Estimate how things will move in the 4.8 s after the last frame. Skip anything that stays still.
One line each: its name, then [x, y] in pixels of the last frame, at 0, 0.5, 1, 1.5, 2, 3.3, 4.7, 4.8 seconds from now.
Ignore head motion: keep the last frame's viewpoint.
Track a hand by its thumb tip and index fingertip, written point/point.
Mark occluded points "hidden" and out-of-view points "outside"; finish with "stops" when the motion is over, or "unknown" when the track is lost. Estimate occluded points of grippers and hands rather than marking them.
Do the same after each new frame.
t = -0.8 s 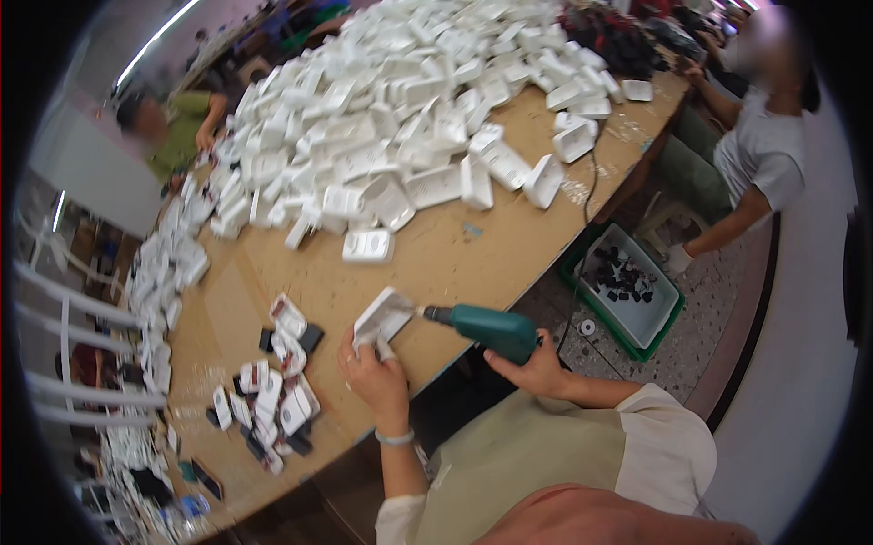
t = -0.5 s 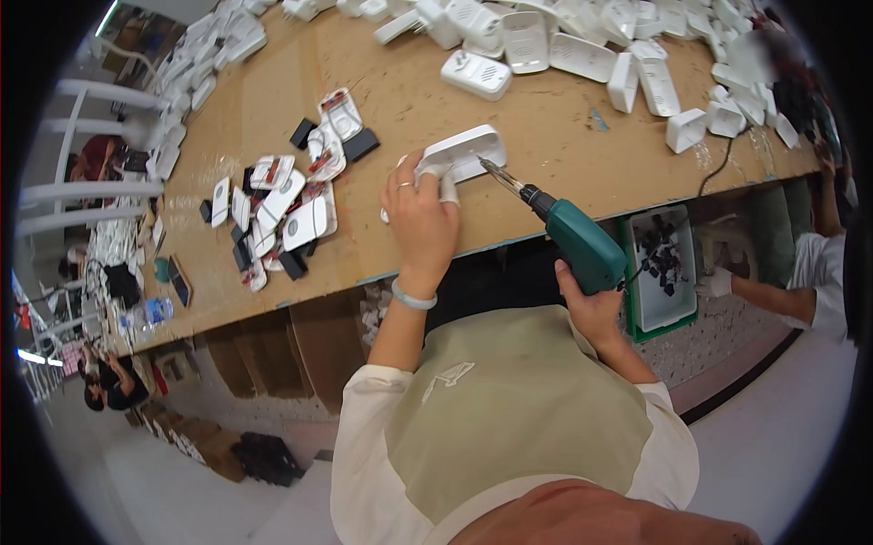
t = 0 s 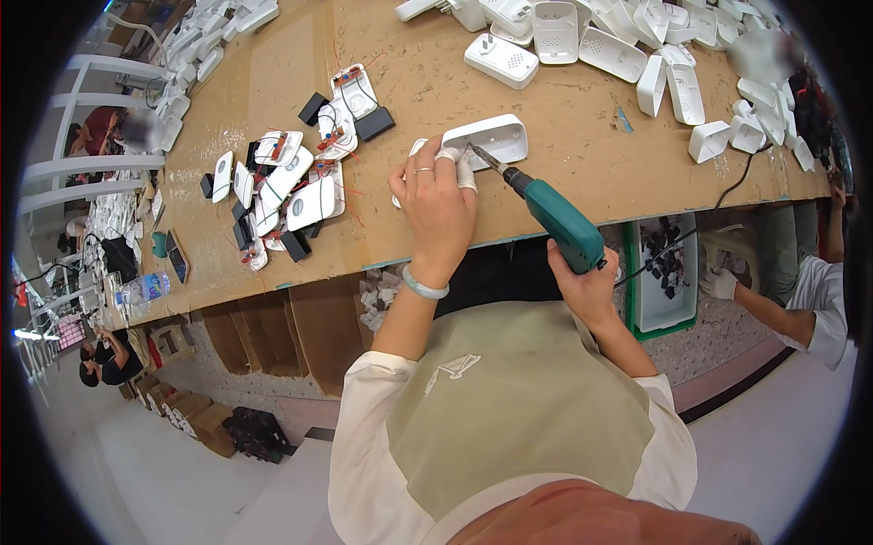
teal soldering gun: [559, 221] [556, 219] [555, 220] [587, 227] [558, 217] [572, 235] [594, 233] [591, 232]
left hand: [457, 172]/[452, 154] [457, 174]/[452, 155] [458, 169]/[452, 154] [454, 168]/[450, 154] [458, 166]/[451, 154] [446, 183]/[437, 158] [436, 167]/[431, 152] [437, 165]/[431, 152]
right hand: [552, 245]/[558, 232] [552, 242]/[558, 229] [552, 241]/[559, 229] [568, 251]/[574, 239] [553, 241]/[559, 227] [564, 260]/[574, 241] [573, 256]/[581, 244] [571, 254]/[578, 242]

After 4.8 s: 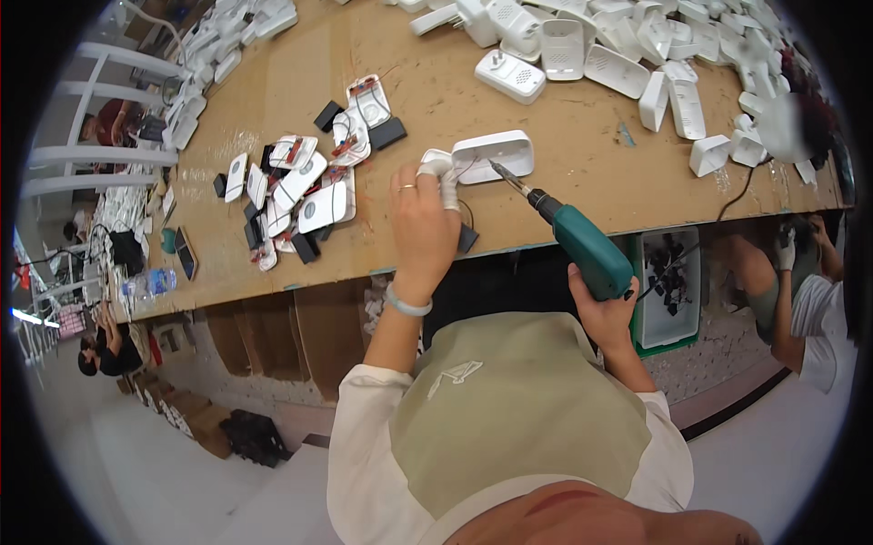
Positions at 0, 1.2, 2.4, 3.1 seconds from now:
teal soldering gun: [589, 248] [565, 230] [558, 229] [582, 240]
left hand: [443, 183]/[438, 170] [461, 176]/[459, 163] stops
right hand: [571, 270]/[577, 259] [556, 253]/[562, 241] [556, 253]/[562, 239] [567, 263]/[573, 250]

